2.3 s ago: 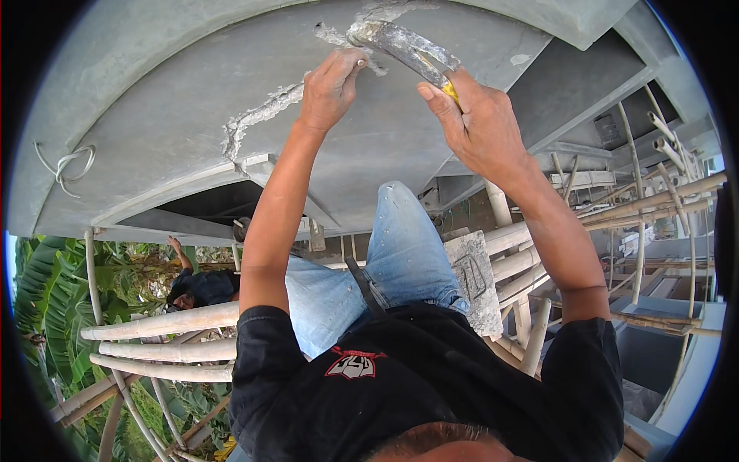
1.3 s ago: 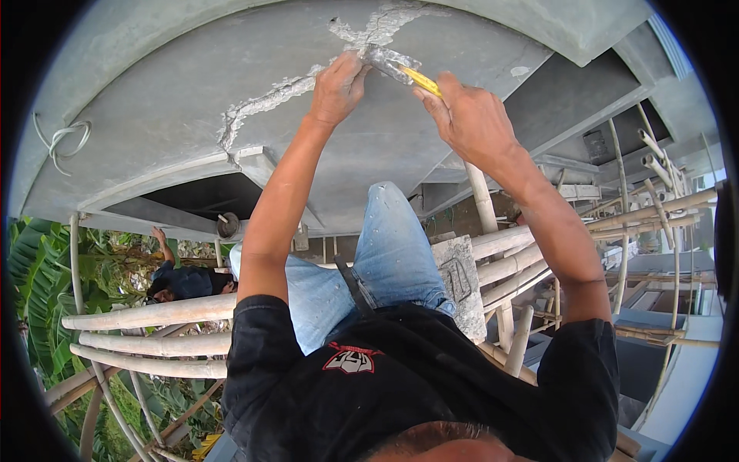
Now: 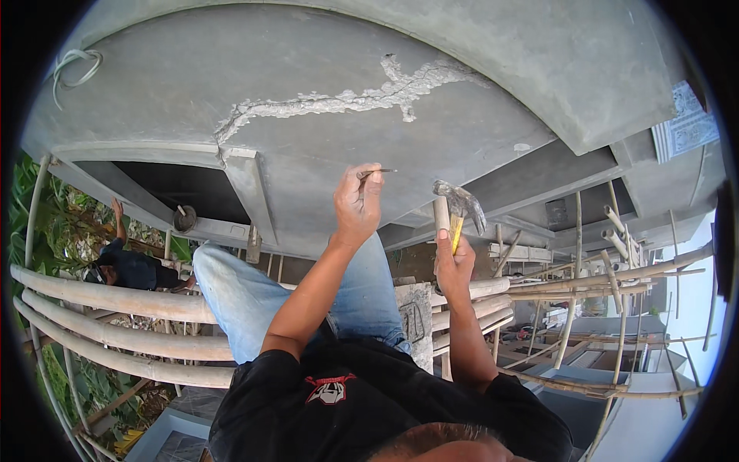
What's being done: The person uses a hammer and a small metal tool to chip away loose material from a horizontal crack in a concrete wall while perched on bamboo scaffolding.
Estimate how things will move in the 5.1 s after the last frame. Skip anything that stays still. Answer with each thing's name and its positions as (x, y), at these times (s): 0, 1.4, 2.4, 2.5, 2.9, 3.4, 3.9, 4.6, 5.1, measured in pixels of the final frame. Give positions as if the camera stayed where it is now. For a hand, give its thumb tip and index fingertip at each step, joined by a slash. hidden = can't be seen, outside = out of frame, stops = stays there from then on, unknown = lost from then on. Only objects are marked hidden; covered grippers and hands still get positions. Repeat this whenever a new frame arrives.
yellow-handled claw hammer: (457, 228) (468, 105) (481, 112) (490, 114) (500, 162) (439, 224) (440, 236) (455, 241) (452, 217)
long metal nail: (380, 171) (392, 61) (417, 91) (413, 92) (412, 137) (407, 169) (402, 198) (416, 115) (414, 112)
left hand: (377, 173)/(376, 166) (392, 72)/(392, 63) (421, 92)/(416, 86) (425, 94)/(420, 88) (419, 142)/(412, 139) (412, 234)/(417, 219) (404, 217)/(405, 209) (417, 112)/(412, 103) (403, 101)/(412, 100)
right hand: (444, 232)/(441, 247) (449, 115)/(477, 129) (468, 120)/(477, 113) (469, 119)/(477, 113) (468, 166)/(473, 156) (409, 228)/(415, 227) (418, 234)/(417, 234) (436, 242)/(432, 243) (439, 216)/(423, 218)

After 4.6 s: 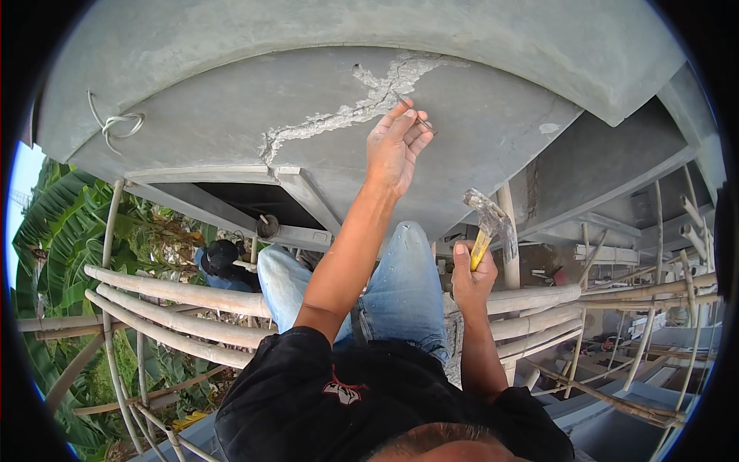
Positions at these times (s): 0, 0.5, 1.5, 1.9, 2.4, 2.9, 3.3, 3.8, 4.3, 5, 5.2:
yellow-handled claw hammer: (482, 245) (470, 219) (457, 169) (459, 163) (459, 161) (478, 161) (489, 196) (485, 197) (446, 177) (446, 184) (447, 192)
long metal nail: (415, 114) (413, 112) (419, 102) (426, 98) (425, 96) (425, 97) (423, 114) (426, 112) (427, 115) (419, 117) (417, 115)
left hand: (411, 111)/(410, 103) (398, 103)/(409, 100) (400, 96)/(410, 91) (406, 93)/(416, 89) (407, 91)/(415, 87) (407, 90)/(413, 86) (416, 101)/(423, 98) (416, 98)/(425, 97) (415, 99)/(422, 103) (404, 100)/(413, 103) (405, 99)/(411, 102)
right hand: (459, 246)/(457, 248) (451, 219)/(441, 222) (441, 175)/(439, 194) (451, 168)/(445, 187) (457, 160)/(453, 183) (457, 166)/(461, 183) (472, 193)/(471, 211) (466, 197)/(463, 215) (457, 182)/(428, 196) (444, 183)/(417, 199) (446, 191)/(418, 204)

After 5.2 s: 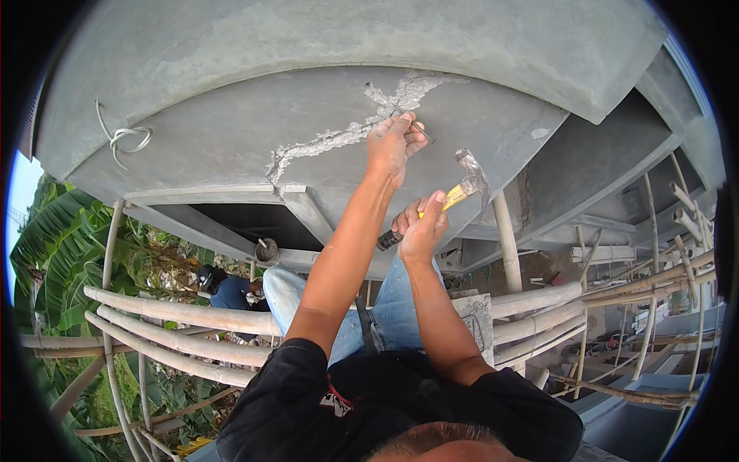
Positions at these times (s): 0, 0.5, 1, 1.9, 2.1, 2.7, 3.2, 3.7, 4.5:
yellow-handled claw hammer: (453, 198) (432, 190) (439, 200) (462, 210) (453, 211) (466, 212) (469, 200) (482, 208) (451, 215)
long metal nail: (419, 129) (416, 128) (412, 135) (422, 127) (414, 128) (418, 124) (420, 116) (420, 133) (413, 209)
left hand: (408, 115)/(413, 117) (405, 113)/(411, 115) (403, 118)/(410, 120) (410, 110)/(418, 111) (404, 113)/(414, 114) (405, 109)/(415, 107) (404, 103)/(414, 101) (409, 113)/(418, 121) (407, 220)/(404, 219)
right hand: (452, 196)/(426, 211) (422, 188)/(410, 211) (429, 193)/(416, 216) (438, 195)/(429, 214) (434, 200)/(428, 219) (437, 191)/(434, 208) (461, 193)/(446, 201) (463, 194)/(458, 210) (420, 212)/(428, 211)

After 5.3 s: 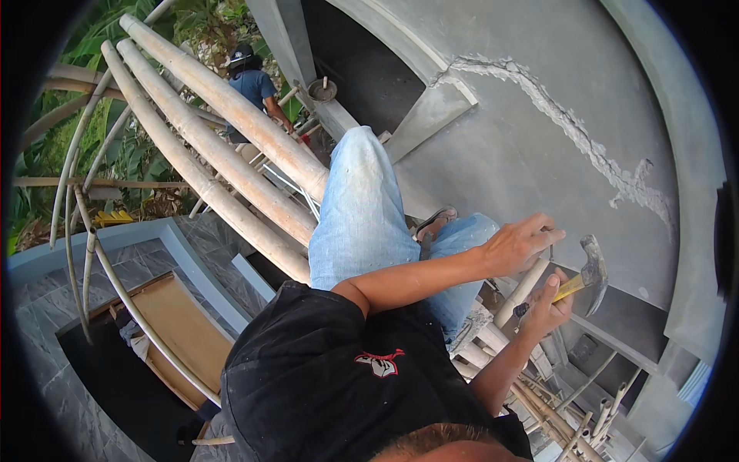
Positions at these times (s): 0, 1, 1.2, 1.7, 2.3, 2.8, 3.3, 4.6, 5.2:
yellow-handled claw hammer: (569, 288) (556, 306) (556, 306) (553, 289) (563, 268) (572, 280) (583, 298) (572, 255) (565, 277)
long metal nail: (552, 248) hidden hidden hidden (611, 207) (617, 210) stops
left hand: (540, 248)/(562, 233) (615, 172)/(630, 178) (606, 168)/(625, 185) (612, 184)/(628, 194) (609, 192)/(624, 204) (615, 194)/(631, 206) (614, 198)/(626, 208) (613, 190)/(623, 202) (618, 191)/(628, 201)
right hand: (551, 276)/(554, 271) (549, 303)/(546, 294) (550, 301)/(546, 292) (546, 281)/(543, 275) (561, 250)/(546, 264) (573, 257)/(556, 270) (589, 271)/(570, 278) (571, 234)/(561, 241) (576, 238)/(562, 241)

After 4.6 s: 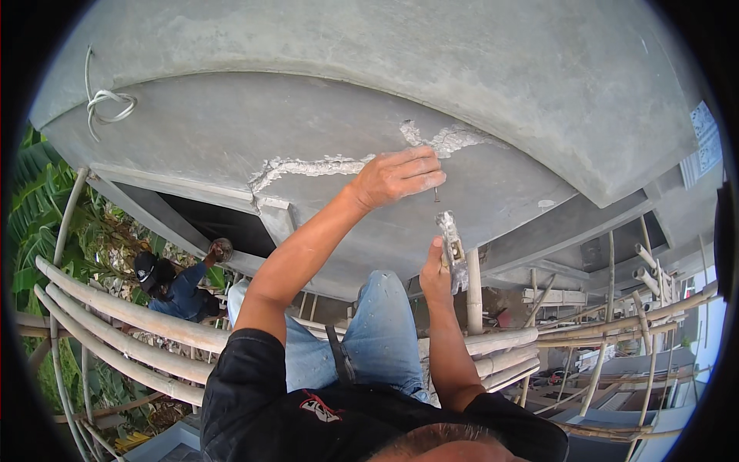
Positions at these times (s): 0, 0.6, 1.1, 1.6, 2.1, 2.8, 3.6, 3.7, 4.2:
yellow-handled claw hammer: (450, 254) (460, 276) (453, 243) (466, 247) (477, 279) (507, 263) (481, 192) (477, 193) (486, 184)
long metal nail: (436, 188) (443, 188) (444, 182) (447, 178) (437, 158) (406, 129) (420, 151) (419, 151) (426, 149)
left hand: (427, 176)/(440, 177) (431, 172)/(444, 171) (432, 171)/(446, 170) (434, 171)/(449, 166) (425, 156)/(436, 150) (412, 135)/(414, 133) (422, 154)/(424, 149) stops
right hand: (433, 240)/(432, 252) (439, 240)/(434, 250) (447, 234)/(438, 252) (452, 220)/(442, 243) (464, 260)/(457, 282) (494, 274)/(495, 258) (473, 210)/(487, 203) (470, 207)/(486, 201) (472, 198)/(496, 197)

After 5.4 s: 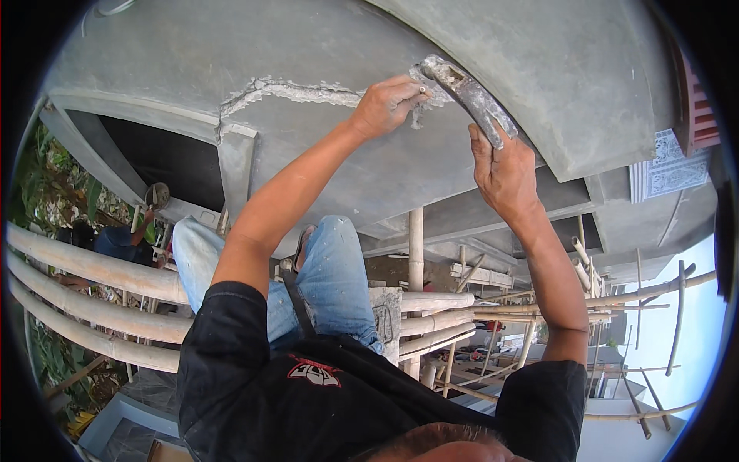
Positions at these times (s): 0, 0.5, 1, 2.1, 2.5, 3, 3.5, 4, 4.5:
yellow-handled claw hammer: (492, 125) (475, 112) (492, 142) (442, 121) (441, 121) (448, 124) (456, 126) (436, 121) (471, 114)
long metal nail: (421, 94) (417, 93) (416, 111) hidden hidden hidden hidden hidden (409, 97)
left hand: (421, 98)/(422, 94) (423, 97)/(420, 93) (411, 108)/(415, 104) (404, 108)/(405, 103) (402, 111)/(411, 100) (405, 113)/(411, 102) (409, 110)/(413, 102) (402, 105)/(410, 100) (413, 101)/(413, 97)
right hand: (466, 134)/(486, 138) (466, 125)/(485, 130) (475, 148)/(493, 156) (452, 135)/(472, 136) (446, 137)/(468, 138) (449, 135)/(472, 136) (454, 138)/(476, 139) (447, 137)/(467, 135) (465, 131)/(489, 140)

